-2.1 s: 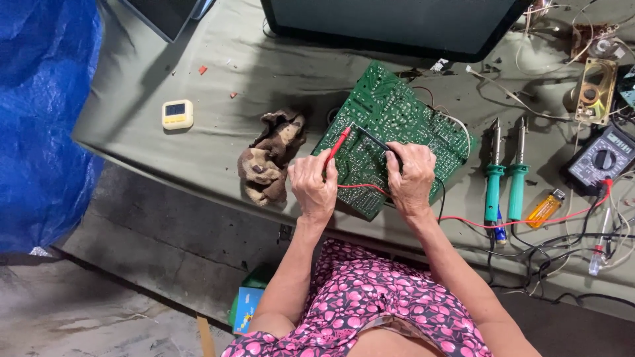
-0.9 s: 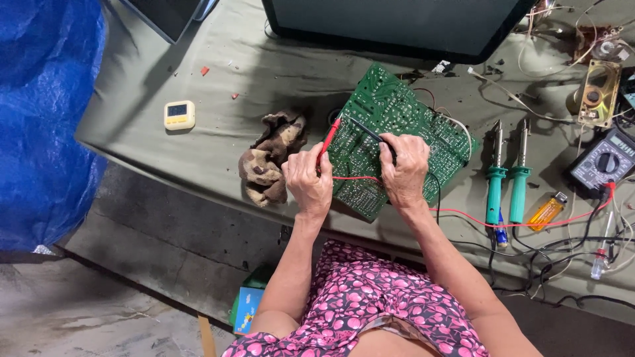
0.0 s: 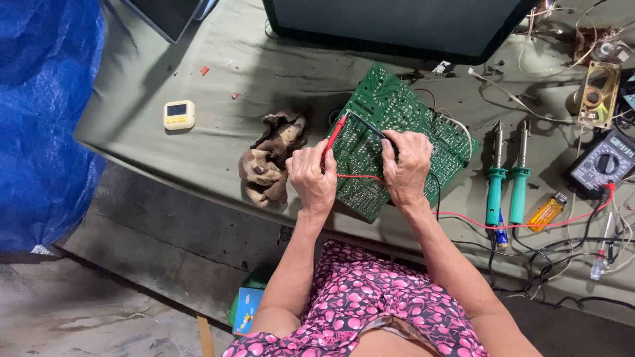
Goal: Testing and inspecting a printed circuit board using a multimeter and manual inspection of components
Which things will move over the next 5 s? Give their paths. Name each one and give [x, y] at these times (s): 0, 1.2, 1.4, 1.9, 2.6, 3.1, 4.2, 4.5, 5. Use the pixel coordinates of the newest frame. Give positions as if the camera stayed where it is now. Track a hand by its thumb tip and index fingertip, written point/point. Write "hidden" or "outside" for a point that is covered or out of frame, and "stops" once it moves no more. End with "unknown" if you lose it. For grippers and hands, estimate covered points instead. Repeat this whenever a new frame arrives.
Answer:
red multimeter probe: [332, 137] [339, 144] [341, 142] [344, 144] [345, 146] [345, 146] [332, 152] stops
black multimeter probe: [375, 131] [391, 142] [388, 139] [390, 140] [391, 142] [392, 144] [379, 147] stops
left hand: [329, 149]/[328, 142] [334, 155]/[334, 147] [336, 153]/[334, 146] [339, 154]/[338, 147] [340, 156]/[340, 149] [340, 158]/[339, 151] [327, 165]/[326, 157] stops
right hand: [386, 140]/[384, 133] [399, 149]/[398, 143] [396, 148]/[397, 141] [399, 148]/[398, 142] [401, 152]/[400, 146] [403, 153]/[402, 148] [388, 156]/[389, 149] [385, 154]/[385, 148] [384, 153]/[383, 146]

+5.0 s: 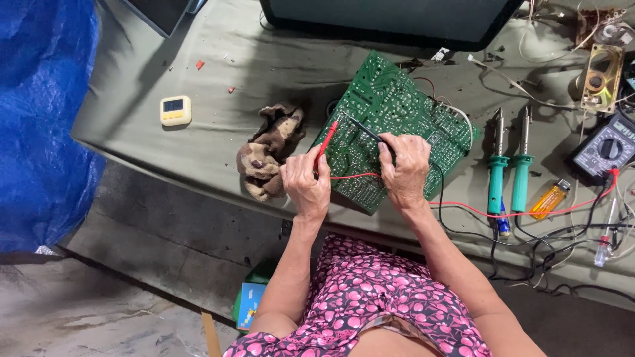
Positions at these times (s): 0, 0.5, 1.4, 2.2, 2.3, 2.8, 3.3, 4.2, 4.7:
red multimeter probe: [326, 143] [324, 143] [324, 145] [319, 148] [319, 148] [315, 152] [314, 157] [312, 161] [331, 157]
black multimeter probe: [373, 136] [370, 136] [369, 137] [365, 140] [365, 141] [362, 143] [357, 148] [354, 153] [383, 152]
left hand: [323, 154]/[321, 147] [321, 155]/[319, 148] [320, 157]/[319, 150] [316, 160]/[315, 154] [315, 160]/[314, 154] [312, 164]/[310, 157] [311, 169]/[309, 162] [308, 173]/[306, 166] [325, 169]/[323, 162]
right hand: [383, 143]/[381, 136] [379, 142]/[377, 136] [377, 145]/[377, 137] [375, 147]/[374, 140] [374, 148]/[373, 142] [372, 151]/[371, 144] [367, 154]/[366, 147] [363, 159]/[362, 152] [390, 160]/[389, 153]

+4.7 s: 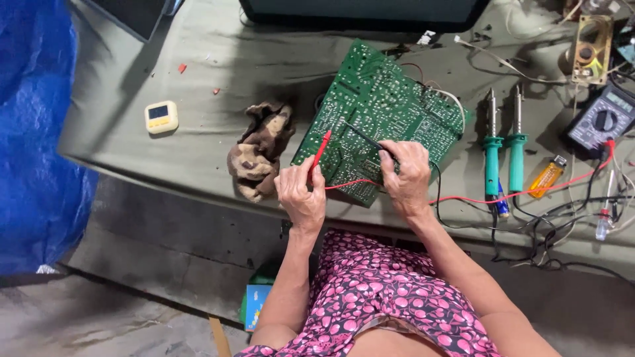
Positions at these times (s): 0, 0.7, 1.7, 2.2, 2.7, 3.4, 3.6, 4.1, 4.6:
red multimeter probe: [321, 152] [363, 125] [376, 112] [378, 109] [385, 103] [389, 104] [389, 103] [392, 108] [388, 109]
black multimeter probe: [374, 143] [407, 130] [419, 117] [421, 116] [423, 111] [430, 113] [428, 111] [429, 116] [431, 117]
left hand: [316, 165]/[314, 158] [357, 136]/[357, 128] [369, 122]/[369, 115] [371, 120]/[371, 113] [377, 114]/[377, 106] [381, 115]/[381, 106] [381, 114]/[382, 106] [383, 120]/[383, 113] [380, 120]/[381, 113]
right hand: [382, 150]/[381, 143] [414, 141]/[414, 133] [425, 129]/[425, 121] [426, 127]/[427, 121] [427, 123]/[429, 115] [435, 123]/[437, 116] [433, 121]/[434, 114] [436, 128]/[436, 122] [438, 129]/[438, 121]

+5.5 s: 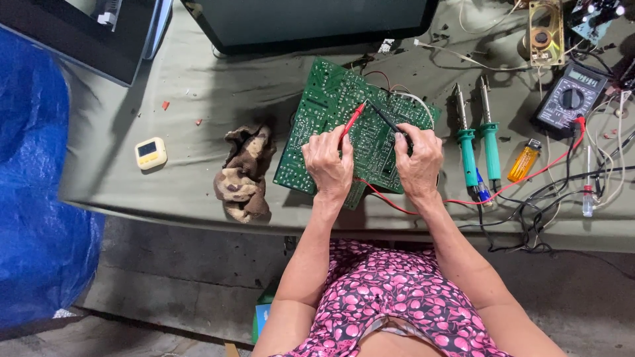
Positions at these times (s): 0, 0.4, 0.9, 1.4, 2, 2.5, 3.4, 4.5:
red multimeter probe: [350, 123] [353, 127] [353, 128] [356, 129] [356, 132] [351, 137] [351, 145] [363, 134]
black multimeter probe: [392, 124] [395, 128] [395, 129] [396, 131] [395, 132] [397, 137] [393, 145] [401, 136]
left hand: [345, 134]/[344, 128] [347, 138]/[346, 130] [348, 140]/[346, 132] [350, 141]/[349, 134] [350, 142]/[349, 136] [347, 147]/[345, 140] [345, 156]/[344, 149] [357, 144]/[356, 137]
right hand: [398, 135]/[399, 127] [402, 138]/[402, 131] [403, 140]/[403, 132] [403, 141]/[404, 135] [403, 146]/[404, 139] [404, 148]/[404, 141] [400, 156]/[399, 149] [411, 149]/[410, 142]

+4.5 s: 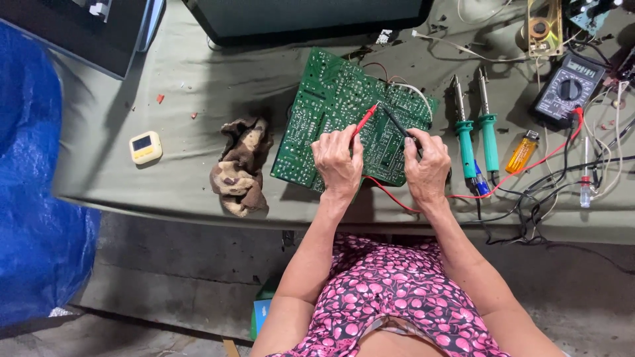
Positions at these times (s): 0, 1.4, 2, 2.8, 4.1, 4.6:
red multimeter probe: [361, 124] [362, 129] [363, 130] [362, 132] [356, 135] [353, 136]
black multimeter probe: [399, 126] [402, 131] [404, 132] [407, 134] [395, 139] [394, 140]
left hand: [355, 134]/[354, 127] [357, 138]/[356, 130] [358, 140]/[357, 133] [357, 141]/[356, 134] [350, 145]/[351, 138] [348, 146]/[347, 139]
right hand: [409, 140]/[408, 132] [412, 145]/[413, 138] [414, 145]/[414, 137] [416, 147]/[415, 140] [405, 150]/[404, 144] [403, 151]/[402, 143]

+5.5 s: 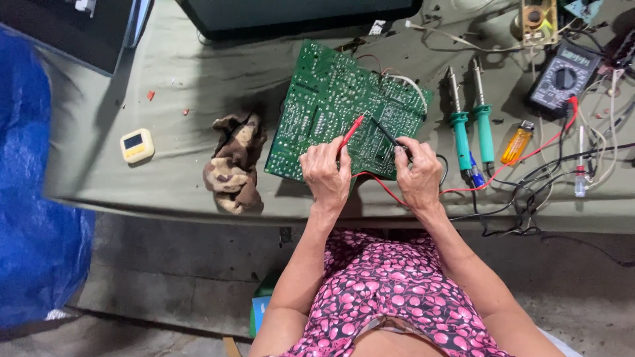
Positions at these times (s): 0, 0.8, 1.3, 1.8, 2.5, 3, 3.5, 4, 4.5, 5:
red multimeter probe: [349, 134] [390, 139] outside outside [612, 107] stops
black multimeter probe: [391, 138] [389, 150] outside outside [627, 102] stops
left hand: [343, 145]/[342, 137] [409, 158]/[412, 142] [405, 244]/[413, 242] [405, 244]/[394, 238] [402, 271]/[398, 271] [367, 265]/[356, 275] [383, 275]/[387, 268] [405, 272]/[414, 264] [403, 254]/[406, 258] [384, 263]/[394, 257]
right hand: [399, 149]/[398, 140] [391, 157]/[388, 153] outside/[630, 144] outside [411, 277]/[390, 267] [410, 263]/[401, 264] [418, 239]/[427, 238] [415, 250]/[413, 247] [404, 253]/[400, 242] [421, 189]/[411, 181]

